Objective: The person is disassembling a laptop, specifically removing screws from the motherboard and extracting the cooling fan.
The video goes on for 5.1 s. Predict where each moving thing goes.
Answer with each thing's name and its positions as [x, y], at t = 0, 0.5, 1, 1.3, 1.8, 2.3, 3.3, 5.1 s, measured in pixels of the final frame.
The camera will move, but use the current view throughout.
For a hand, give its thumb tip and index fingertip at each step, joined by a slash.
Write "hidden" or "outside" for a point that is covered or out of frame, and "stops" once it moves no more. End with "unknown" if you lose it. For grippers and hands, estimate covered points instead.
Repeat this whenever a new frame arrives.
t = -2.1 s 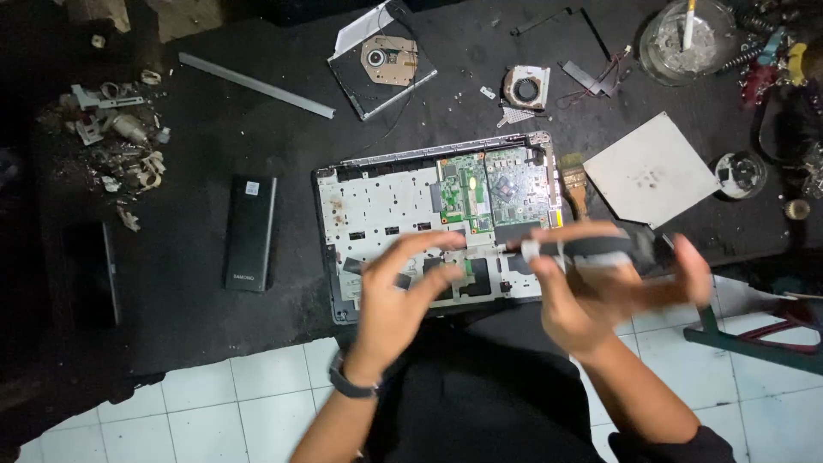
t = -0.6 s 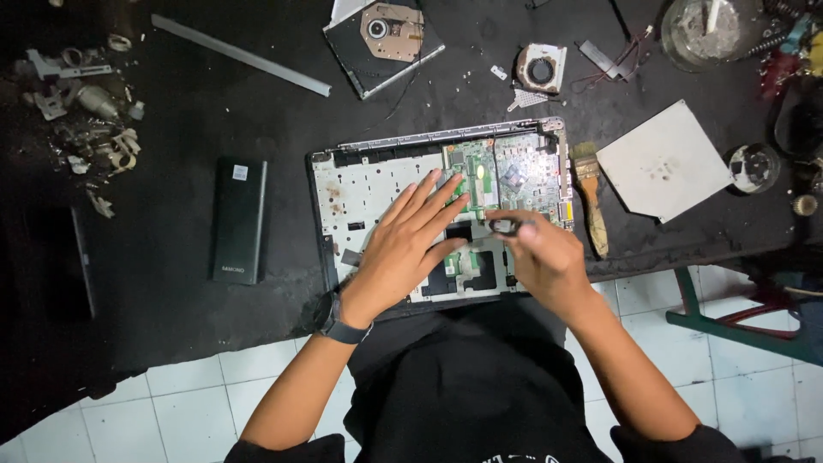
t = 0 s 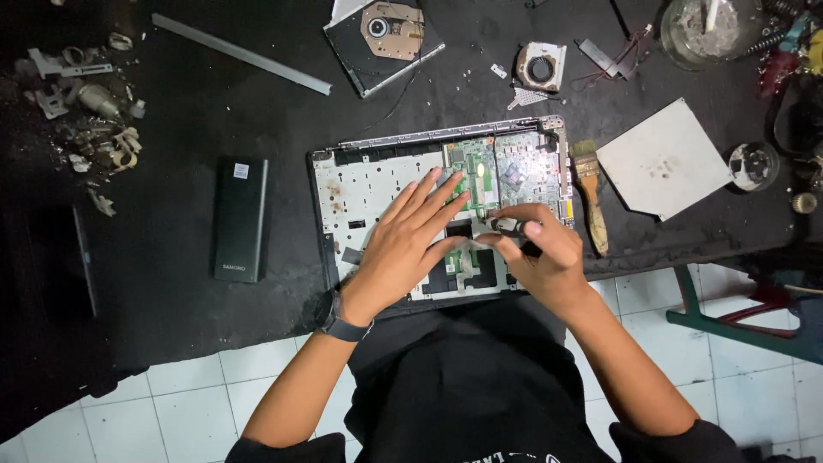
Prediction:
black and white screwdriver: [507, 226] [505, 228] [498, 222] [505, 223] [500, 219] [497, 220] [499, 225] [613, 213]
left hand: [466, 240]/[472, 193] [466, 241]/[472, 194] [466, 241]/[471, 193] [465, 241]/[471, 194] [467, 242]/[471, 193] [467, 242]/[471, 195] [468, 240]/[474, 195] outside/[488, 459]
right hand: [484, 233]/[525, 221] [493, 233]/[518, 221] [487, 228]/[510, 209] [492, 232]/[514, 206] [487, 226]/[512, 196] [491, 227]/[499, 195] [498, 230]/[509, 215] [693, 193]/[737, 155]

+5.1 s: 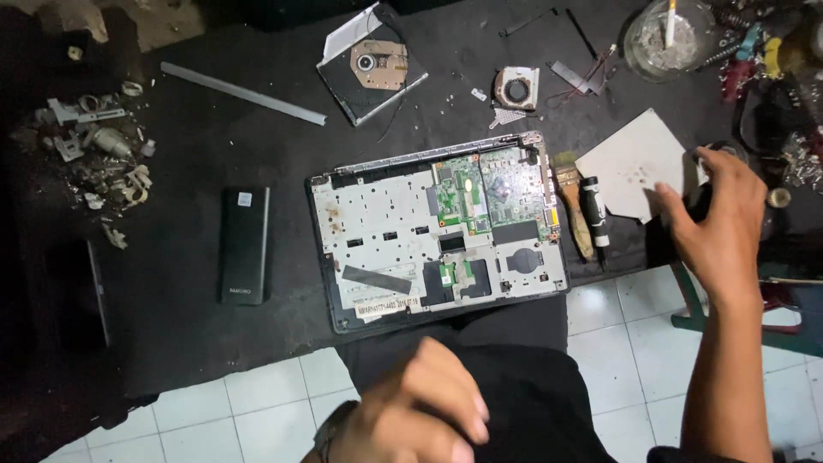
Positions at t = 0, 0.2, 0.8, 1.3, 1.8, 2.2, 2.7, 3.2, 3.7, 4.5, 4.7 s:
black speaker assembly with red wire: [574, 77] [574, 77] [574, 77] [574, 77] [574, 77] [574, 77] [574, 77] [584, 48] [581, 6] [413, 326] [408, 322]
left hand: [453, 453]/[474, 437] [453, 362]/[463, 375] [441, 344]/[449, 351] [370, 326]/[369, 314] [408, 311]/[385, 260] [405, 311]/[382, 262] [392, 313]/[377, 268] [399, 304]/[387, 265] [394, 305]/[383, 267] [339, 334]/[360, 292] [336, 336]/[338, 311]
right hand: [664, 193]/[699, 156] [643, 205]/[694, 148] [639, 208]/[694, 150] [641, 206]/[689, 154] [637, 190]/[662, 144] [553, 186]/[560, 141] [570, 191]/[571, 163] [579, 59]/[602, 23] [601, 21]/[619, 22] [415, 356]/[440, 366] [387, 355]/[398, 353]

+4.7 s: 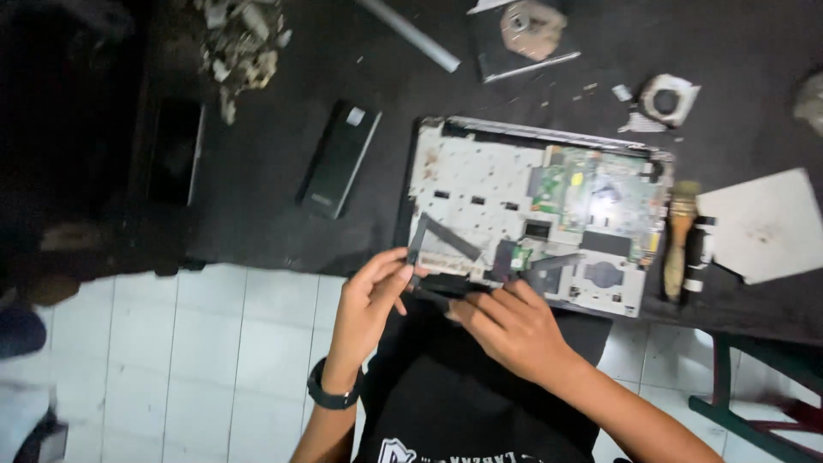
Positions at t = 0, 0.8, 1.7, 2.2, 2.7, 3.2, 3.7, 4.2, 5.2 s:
black speaker assembly with red wire: [476, 286] [532, 273] [539, 271] [547, 273] [587, 276] [539, 271] [624, 321] [704, 314] [644, 323]
left hand: [408, 271]/[412, 250] [402, 254]/[396, 229] [407, 250]/[402, 221] [503, 282]/[504, 262] [534, 287]/[531, 282] [518, 291]/[517, 287] [508, 270]/[509, 270] [530, 319]/[542, 269] [650, 326]/[647, 319]
right hand: [452, 306]/[463, 308] [444, 277]/[438, 269] [516, 294]/[545, 288] [548, 306]/[564, 281] [588, 301]/[602, 282] [537, 272]/[557, 266] [629, 322]/[642, 320] [690, 309]/[687, 315] [656, 333]/[665, 320]

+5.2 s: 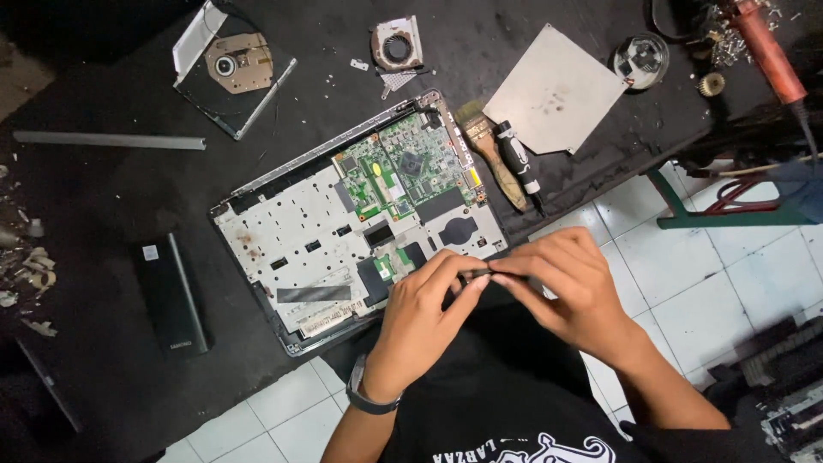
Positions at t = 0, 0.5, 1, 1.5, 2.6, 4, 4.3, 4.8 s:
black speaker assembly with red wire: [490, 271] [495, 257] [499, 260] [502, 254] [488, 232] [489, 234] [498, 242] [492, 240]
left hand: [484, 281]/[483, 272] [472, 236]/[475, 214] [476, 236]/[479, 236] [474, 241]/[482, 248] [463, 241]/[454, 227] [464, 241]/[456, 230] [453, 255]/[464, 246] [456, 264]/[454, 234]
right hand: [496, 281]/[495, 265] [499, 237]/[492, 209] [498, 248]/[493, 216] [490, 253]/[483, 233] [493, 209]/[484, 215] [486, 209]/[473, 196] [506, 218]/[497, 190] [494, 221]/[504, 206]

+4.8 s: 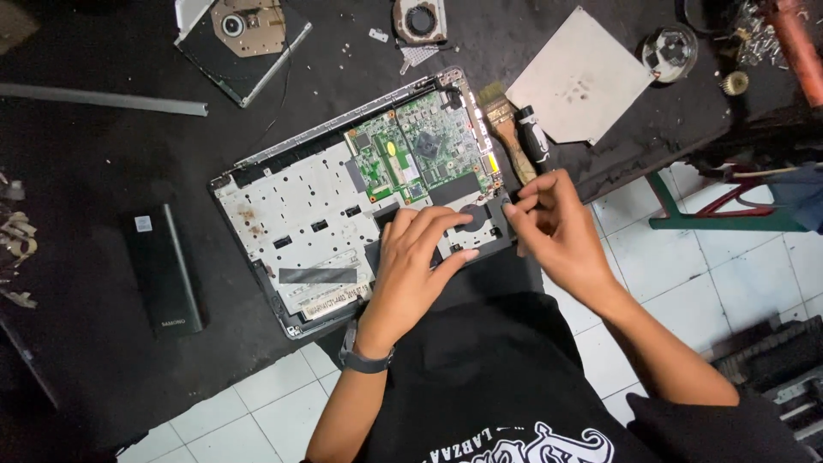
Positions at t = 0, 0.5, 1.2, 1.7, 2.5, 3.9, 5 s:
laptop cooling fan: [419, 19] [419, 19] [419, 19] [419, 19] [419, 19] [423, 22] [469, 218]
left hand: [473, 251]/[473, 219] [475, 254]/[473, 221] [474, 250]/[472, 218] [459, 276]/[459, 247] [507, 320]/[516, 285] [348, 333]/[347, 337] [347, 331]/[345, 336]
right hand: [513, 209]/[523, 194] [510, 206]/[522, 195] [505, 216]/[516, 202] [508, 219]/[479, 202] [524, 221]/[508, 207] [421, 44]/outside [450, 219]/[440, 209]

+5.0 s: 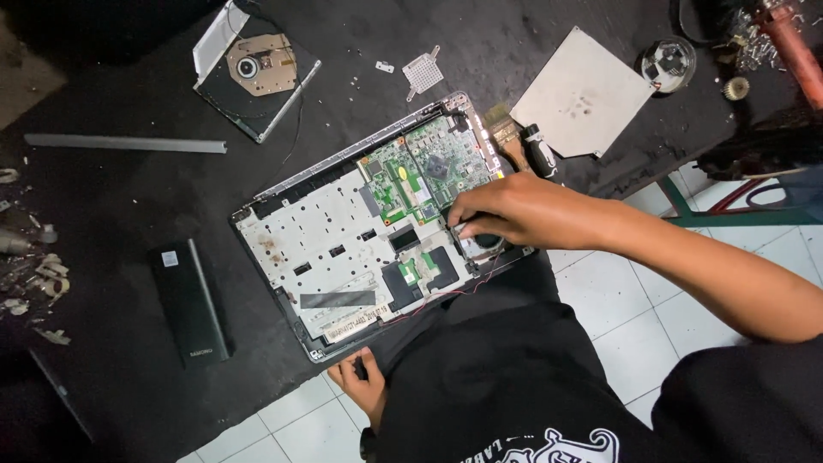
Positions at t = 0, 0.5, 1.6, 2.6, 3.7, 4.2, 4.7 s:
left hand: [365, 352]/[364, 356] [365, 351]/[364, 354] [419, 381]/[431, 377] [500, 237]/[493, 208] stops
right hand: [464, 240]/[454, 231] [469, 242]/[456, 228] [522, 202]/[524, 196] [509, 207]/[504, 200] stops

